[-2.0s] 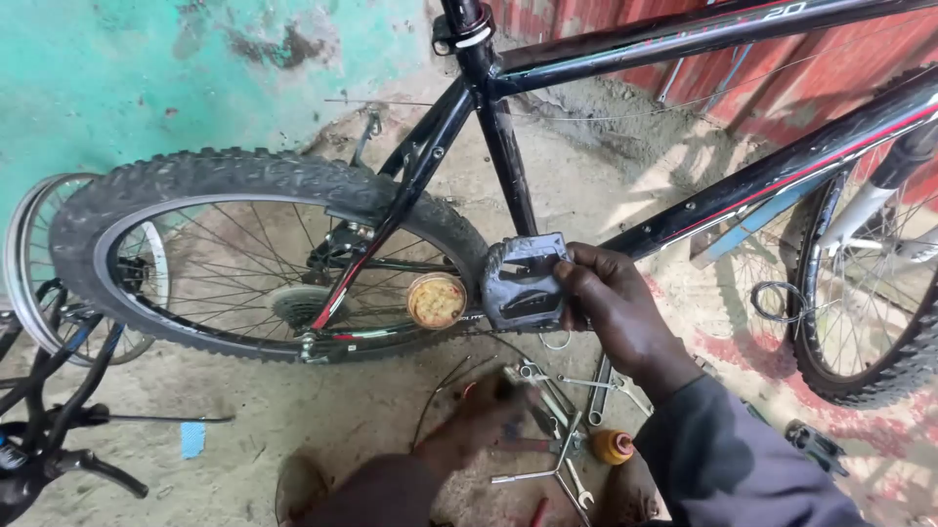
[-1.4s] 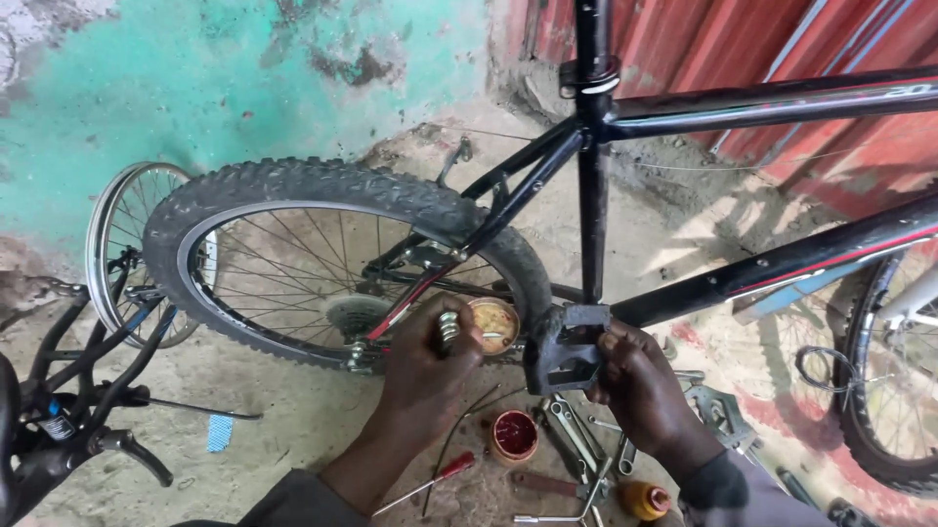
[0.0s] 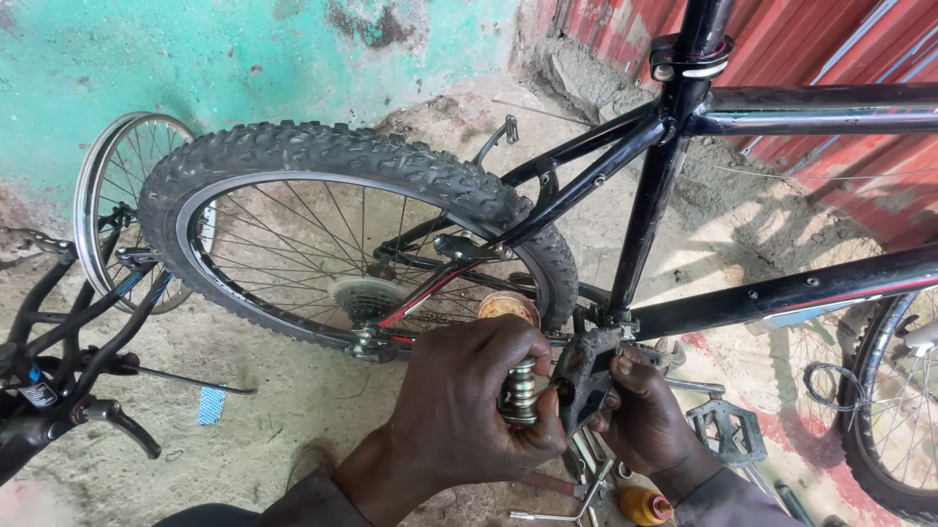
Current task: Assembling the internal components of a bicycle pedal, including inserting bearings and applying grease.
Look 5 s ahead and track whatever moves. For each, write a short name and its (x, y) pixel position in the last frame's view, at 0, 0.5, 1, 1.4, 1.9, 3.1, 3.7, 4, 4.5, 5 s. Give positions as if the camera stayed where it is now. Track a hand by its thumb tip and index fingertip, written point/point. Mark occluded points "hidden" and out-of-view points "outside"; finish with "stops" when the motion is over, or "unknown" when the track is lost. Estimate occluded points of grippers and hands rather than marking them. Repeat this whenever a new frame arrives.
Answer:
dark grey bicycle pedal: (586, 376) (586, 376) (585, 376) (582, 374) (582, 367) (575, 342) stops
folding hex key multi-tool: (519, 391) (519, 393) (515, 387) (508, 384) (503, 374) (476, 337) (485, 350) (490, 356) stops
left hand: (554, 387)/(541, 367) (552, 384)/(536, 371) (545, 393)/(535, 372) (535, 386)/(545, 356) (532, 379)/(560, 346) (562, 368)/(518, 313) (571, 376)/(520, 327) (578, 385)/(529, 332) (570, 385)/(528, 332) (582, 406)/(519, 352)
right hand: (614, 362)/(587, 373) (616, 355)/(583, 368) (614, 356)/(622, 388) (613, 357)/(591, 370) (620, 344)/(575, 346) (636, 341)/(618, 321) (632, 339)/(612, 326) (630, 339)/(608, 326) (630, 340)/(609, 318) (627, 348)/(619, 333)

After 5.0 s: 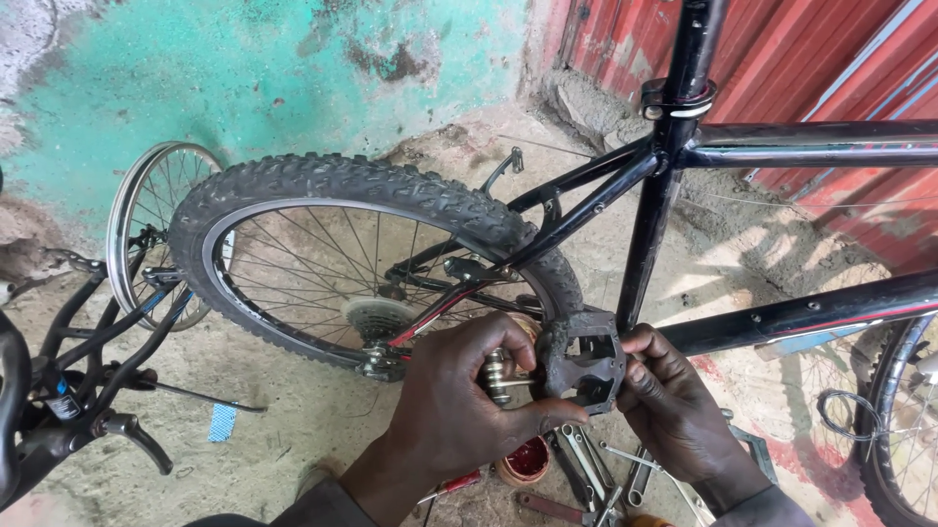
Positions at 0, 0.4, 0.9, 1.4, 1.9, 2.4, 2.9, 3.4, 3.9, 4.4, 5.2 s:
folding hex key multi-tool: (495, 375) (497, 383) (497, 382) (494, 381) (505, 384) (506, 382) (510, 386) (500, 369) (502, 369) (508, 374) (515, 381)
left hand: (583, 420)/(524, 368) (580, 422)/(509, 379) (582, 421)/(506, 375) (582, 422)/(493, 375) (585, 416)/(504, 369) (570, 392)/(506, 368) (571, 392)/(514, 376) (560, 366)/(499, 362) (565, 369)/(503, 364) (568, 375)/(508, 369) (572, 383)/(521, 372)
right hand: (629, 368)/(622, 353) (627, 366)/(621, 352) (629, 368)/(625, 351) (625, 372)/(613, 350) (626, 368)/(619, 351) (624, 368)/(617, 352) (626, 350)/(604, 387) (608, 378)/(596, 355) (614, 371)/(606, 349) (618, 363)/(606, 369) (627, 357)/(602, 354)

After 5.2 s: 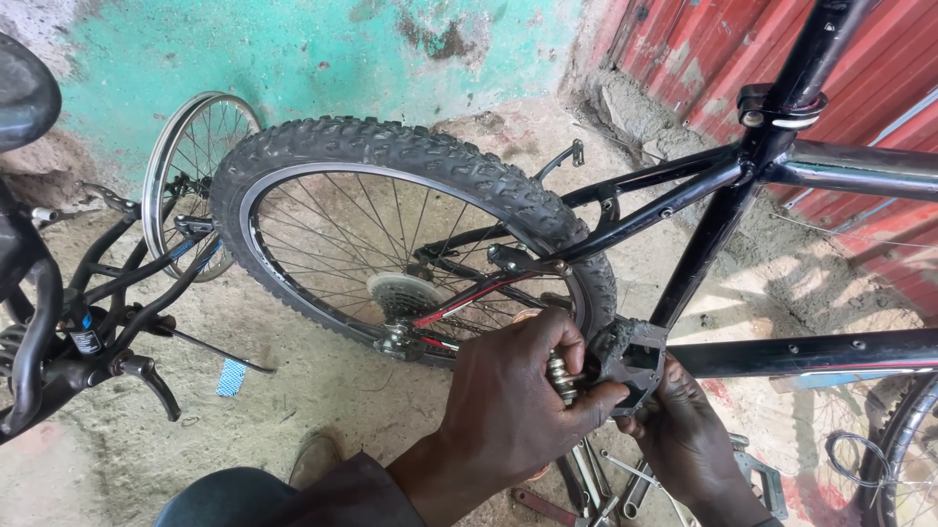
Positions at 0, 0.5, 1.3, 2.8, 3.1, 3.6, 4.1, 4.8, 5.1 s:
dark grey bicycle pedal: (627, 363) (648, 343) (641, 367) (663, 411) (665, 408) (660, 402) (663, 404) (599, 329) (596, 334)
folding hex key multi-tool: (561, 378) (535, 345) (578, 407) hidden (607, 446) (610, 439) (617, 443) (540, 352) (537, 344)
left hand: (621, 388)/(571, 370) (622, 370)/(554, 343) (647, 393)/(600, 372) (648, 429)/(625, 403) (649, 426)/(629, 398) (658, 409)/(619, 398) (664, 411)/(626, 404) (589, 343)/(575, 351) (575, 335)/(579, 358)
right hand: (663, 369)/(636, 363) (678, 360)/(659, 345) (649, 387)/(639, 402) (637, 397)/(622, 360) (643, 398)/(621, 358) (639, 383)/(612, 360) (639, 379)/(615, 358) (631, 381)/(615, 382) (662, 374)/(630, 409)

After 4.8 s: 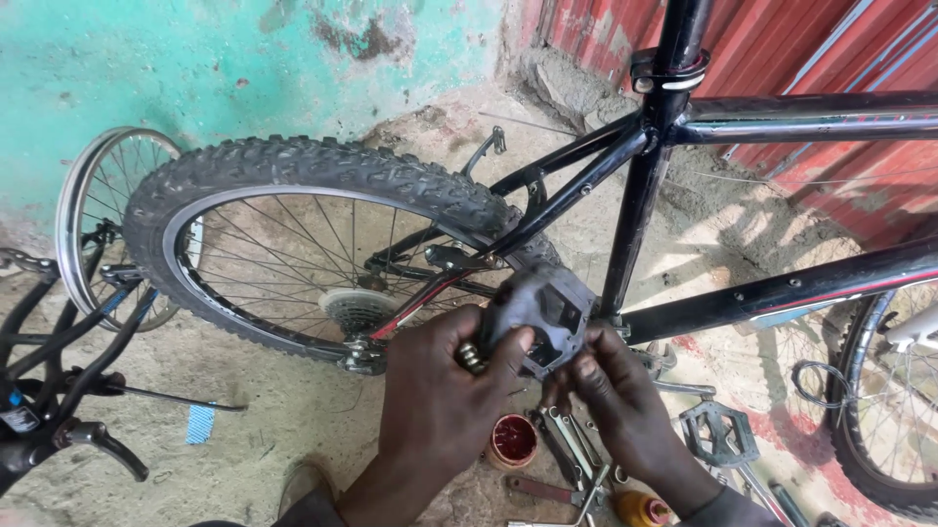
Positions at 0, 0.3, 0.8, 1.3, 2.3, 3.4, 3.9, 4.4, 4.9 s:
dark grey bicycle pedal: (538, 318) (535, 323) (532, 314) (533, 315) (565, 397) (463, 304) (466, 296) (477, 297) (476, 298)
folding hex key multi-tool: (471, 356) (467, 347) (469, 422) (475, 425) outside outside stops
left hand: (528, 334)/(518, 343) (513, 328)/(521, 351) (502, 318)/(512, 345) (503, 321)/(515, 346) (495, 481)/(474, 457) (478, 325)/(465, 299) (479, 314)/(462, 308) (492, 314)/(460, 288) (494, 311)/(465, 293)
right hand: (576, 364)/(563, 366) (601, 353)/(581, 391) (590, 361)/(593, 344) (595, 360)/(604, 344) (581, 397)/(569, 395) (532, 330)/(527, 347) (525, 335)/(537, 336) (528, 330)/(529, 350) (527, 333)/(533, 350)

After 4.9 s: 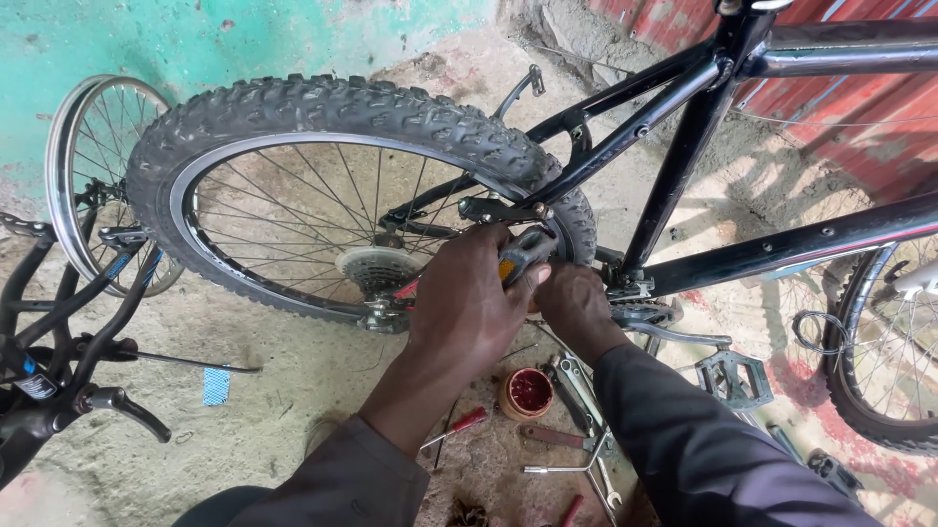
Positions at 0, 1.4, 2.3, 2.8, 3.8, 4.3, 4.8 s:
dark grey bicycle pedal: (525, 255) (528, 255) (528, 261) (564, 288) (590, 280) (601, 279) (588, 279)
small metal cone nut: hidden hidden hidden (647, 253) (668, 269) (657, 254) (662, 261)
left hand: (545, 268)/(511, 250) (546, 273)/(511, 253) (549, 282)/(526, 258) (543, 315)/(581, 266) (570, 300)/(622, 243) (618, 281)/(626, 244) (598, 288)/(617, 243)
right hand: (553, 291)/(560, 307) (547, 286)/(552, 302) (532, 270)/(534, 281) (655, 270)/(645, 242) (686, 273)/(664, 261) (677, 253)/(661, 248) (669, 279)/(677, 265)

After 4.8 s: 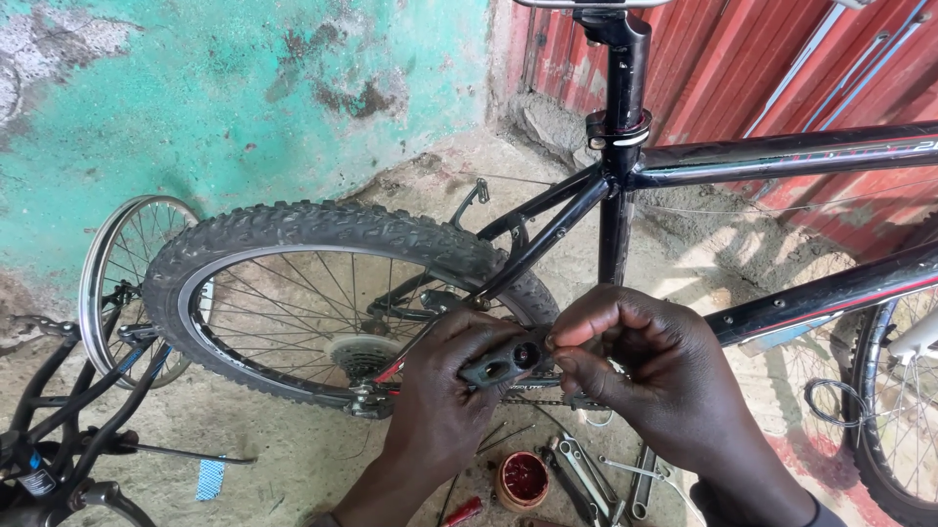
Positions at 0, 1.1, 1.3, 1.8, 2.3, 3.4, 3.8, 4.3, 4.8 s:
dark grey bicycle pedal: (506, 360) (500, 363) (501, 365) (511, 363) (514, 369) (446, 328) (454, 336) (471, 364) (507, 377)
small metal cone nut: (551, 344) (533, 354) (530, 358) (525, 360) (529, 366) hidden hidden hidden hidden
left hand: (517, 368)/(527, 328) (527, 369)/(525, 333) (490, 377)/(524, 333) (512, 371)/(531, 333) (496, 384)/(532, 332) (467, 337)/(457, 319) (479, 351)/(467, 325) (474, 358)/(480, 330) (523, 378)/(516, 356)
right hand: (559, 360)/(563, 347) (540, 360)/(526, 342) (536, 364)/(525, 347) (563, 345)/(556, 323) (581, 327)/(573, 319) (507, 361)/(500, 371) (492, 352)/(499, 372) (536, 336)/(522, 328) (581, 351)/(571, 341)

